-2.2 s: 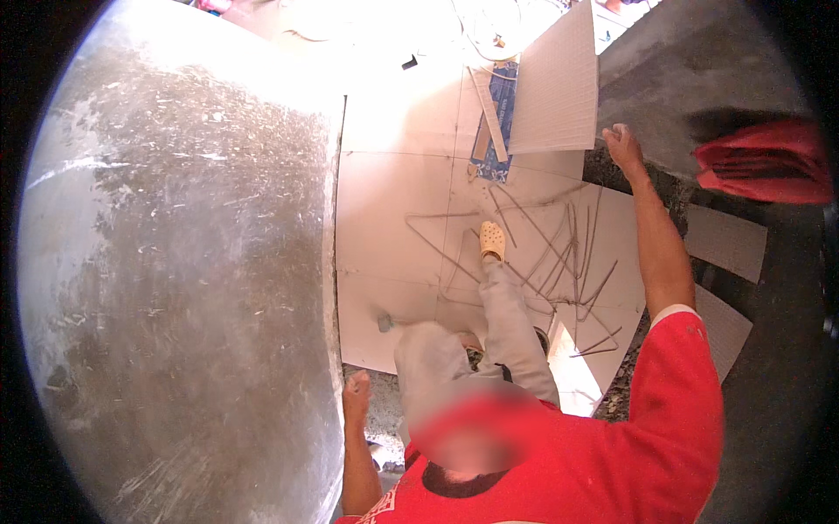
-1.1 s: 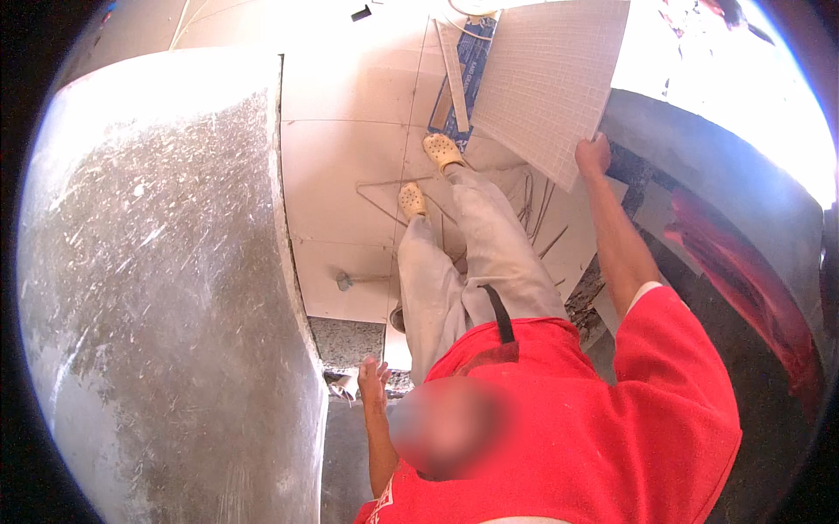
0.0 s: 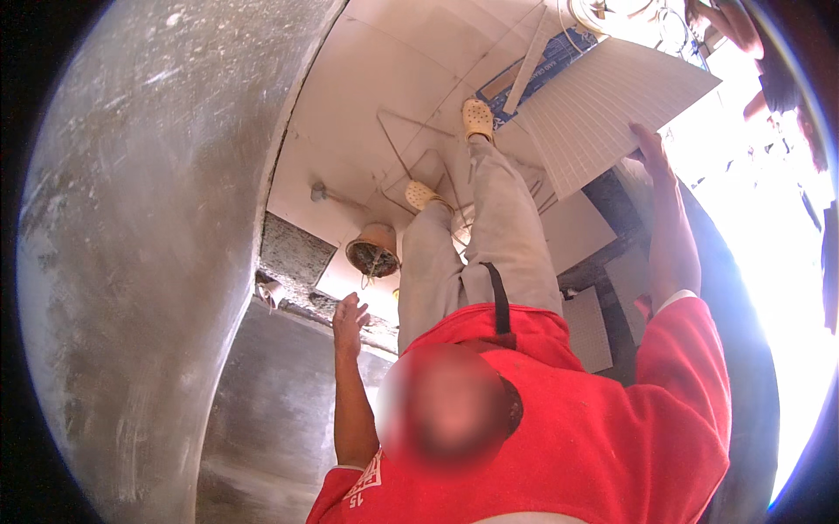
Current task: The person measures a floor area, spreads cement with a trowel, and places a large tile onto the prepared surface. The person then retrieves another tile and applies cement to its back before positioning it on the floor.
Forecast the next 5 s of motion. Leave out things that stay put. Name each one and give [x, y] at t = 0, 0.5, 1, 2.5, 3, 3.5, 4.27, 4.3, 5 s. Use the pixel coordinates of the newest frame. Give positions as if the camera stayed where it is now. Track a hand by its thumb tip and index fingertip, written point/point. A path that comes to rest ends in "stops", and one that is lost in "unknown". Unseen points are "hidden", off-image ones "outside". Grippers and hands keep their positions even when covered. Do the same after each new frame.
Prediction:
large beige ceramic tile: [606, 111] [595, 121] [503, 164] [260, 283] [285, 306] [287, 357] [274, 359] [273, 360] [280, 376]
left hand: [352, 301]/[355, 295] [359, 318]/[364, 312] [378, 313]/[378, 305] [454, 365]/[459, 355] [378, 395]/[382, 387] [312, 381]/[316, 372] [298, 327]/[302, 314] [298, 324]/[303, 312] [306, 342]/[314, 330]
right hand: [629, 119]/[626, 128] [631, 130]/[630, 136] [555, 185]/[574, 182] [251, 321]/[244, 308] [275, 332]/[267, 326] [267, 385]/[262, 382] [267, 412]/[266, 407] [267, 414]/[266, 409] [265, 426]/[262, 420]

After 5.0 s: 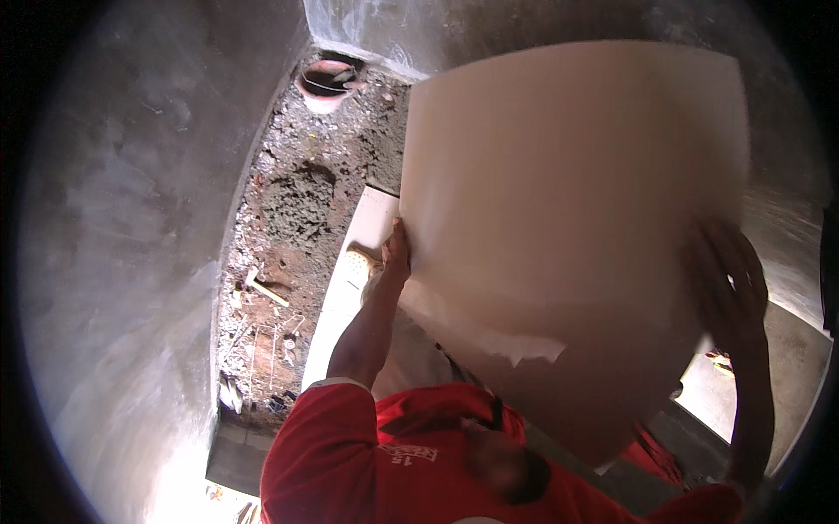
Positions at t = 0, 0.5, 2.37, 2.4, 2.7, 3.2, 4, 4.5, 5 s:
large beige ceramic tile: [566, 236] [544, 131] [447, 146] [445, 143] [445, 138] [451, 146] [444, 187] [443, 166] [446, 162]
left hand: [395, 218]/[406, 228] [344, 174]/[357, 185] [211, 244]/[240, 217] [208, 241]/[237, 214] [208, 229]/[233, 202] [252, 196]/[269, 186] [370, 156]/[371, 160] [382, 147]/[376, 145] [387, 146]/[380, 145]
right hand: [708, 280]/[695, 247] [665, 243]/[659, 235] [629, 212]/[620, 203] [630, 212]/[621, 202] [629, 206]/[621, 196] [596, 250]/[587, 239] [508, 208]/[506, 218] [502, 188]/[498, 196] [502, 185]/[499, 190]

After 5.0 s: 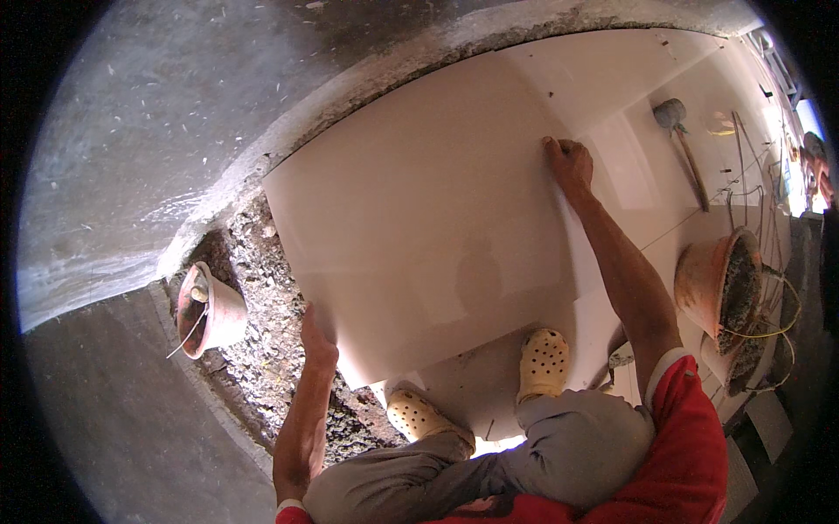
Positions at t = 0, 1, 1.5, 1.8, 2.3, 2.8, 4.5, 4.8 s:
large beige ceramic tile: [422, 216] [432, 239] [431, 239] [431, 242] [428, 244] [418, 218] [443, 255] [421, 241]
left hand: [319, 301]/[321, 297] [320, 302]/[319, 294] [321, 305]/[324, 306] [315, 303]/[324, 306] [323, 304]/[321, 311] [334, 309]/[320, 313] [350, 308]/[337, 293] [344, 318]/[313, 294]
right hand: [550, 139]/[554, 150] [536, 136]/[552, 127] [539, 136]/[558, 131] [542, 135]/[559, 139] [546, 136]/[557, 136] [548, 159]/[565, 154] [593, 165]/[586, 156] [475, 154]/[491, 108]

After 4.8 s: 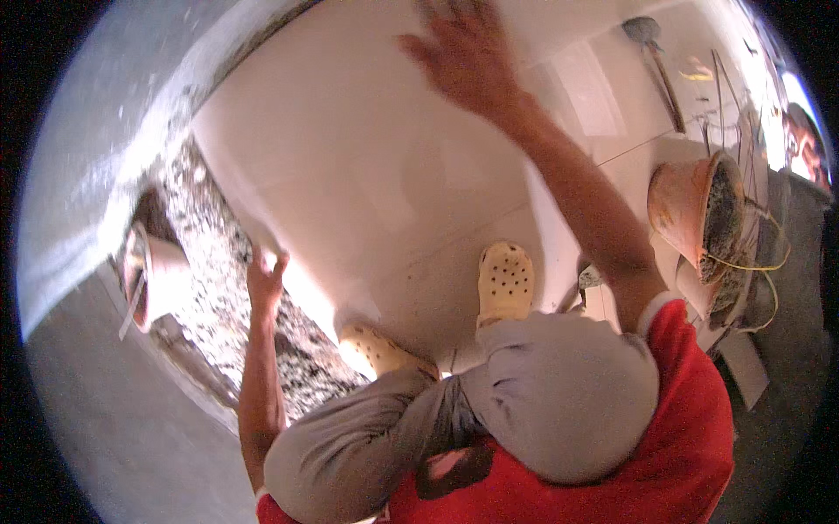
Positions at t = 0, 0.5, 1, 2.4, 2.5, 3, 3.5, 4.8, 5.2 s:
large beige ceramic tile: [361, 151] [370, 121] [354, 122] [377, 119] [370, 122] [356, 116] [380, 152] [373, 170] [354, 139]
left hand: [287, 253]/[253, 232] [285, 262]/[257, 244] [286, 265]/[260, 250] [281, 264]/[257, 250] [280, 266]/[256, 252] [285, 264]/[260, 251] [294, 249]/[263, 236] [307, 240]/[273, 229] [299, 253]/[273, 248]
right hand: [418, 46]/outside [377, 69]/[396, 26] [369, 44]/[395, 6] [385, 44]/outside [393, 50]/[424, 8] [371, 6]/outside [409, 86]/[426, 41] [311, 167]/[292, 128] [351, 67]/[374, 15]

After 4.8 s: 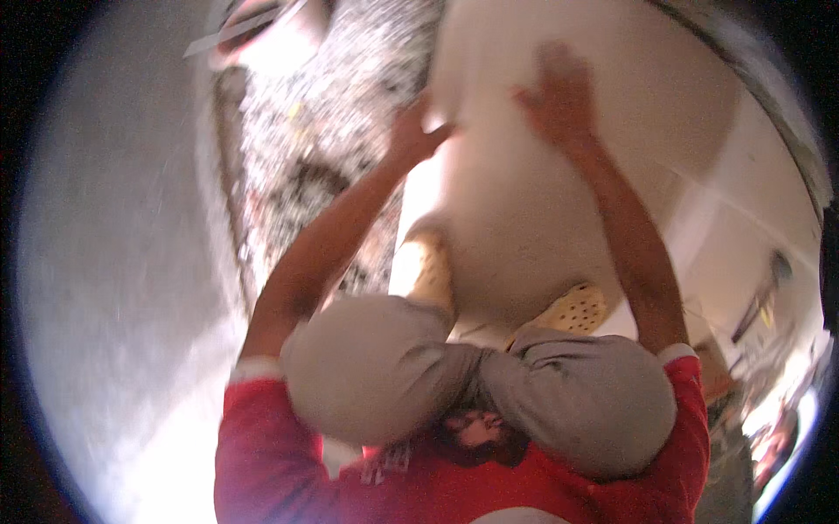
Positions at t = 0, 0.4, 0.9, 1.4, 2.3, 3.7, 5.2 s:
large beige ceramic tile: [570, 144] [579, 111] [600, 113] [586, 115] [574, 118] [309, 258] [197, 283]
left hand: [458, 131]/[432, 92] [441, 133]/[415, 105] [433, 133]/[411, 107] [423, 127]/[420, 129] [428, 101]/[430, 114] [223, 403]/[233, 397] [203, 389]/[218, 381]
right hand: [528, 86]/[550, 47] [648, 75]/[692, 69] [652, 189]/[686, 187] [683, 242]/[687, 240] [747, 220]/[728, 226] [619, 22]/[626, 39] [125, 131]/[157, 133]

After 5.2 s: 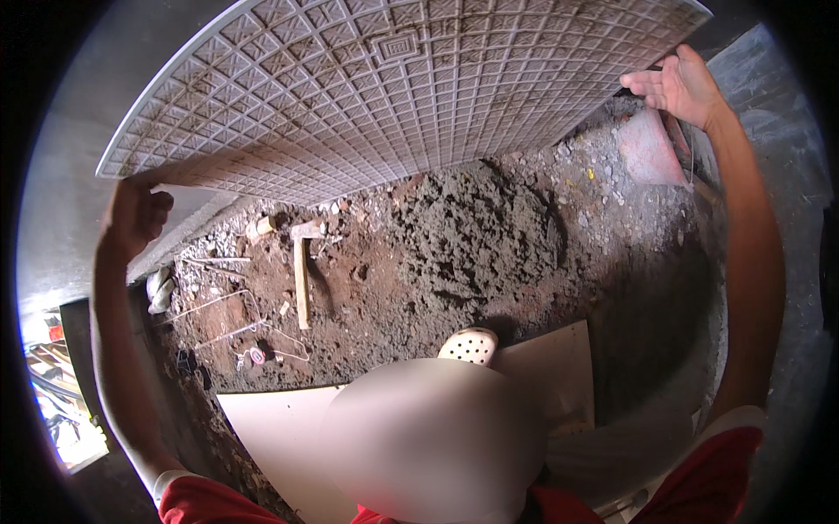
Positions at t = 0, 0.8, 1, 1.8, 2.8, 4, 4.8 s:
large beige ceramic tile: [400, 98] [380, 89] [383, 92] [510, 113] stops
wooden-handled trowel: hidden hidden hidden hidden [523, 497] [593, 486] [597, 479]
left hand: [148, 164]/[172, 183] [176, 134]/[182, 137] [170, 137]/[178, 139] [391, 243]/[388, 229] [606, 328]/[609, 317] [687, 348]/[687, 333] [630, 331]/[628, 320]
right hand: [663, 43]/[631, 63] [633, 3]/[603, 25] outside/[599, 19] [633, 452]/[637, 449] [533, 500]/[532, 507] [591, 498]/[579, 495] [586, 477]/[582, 479]

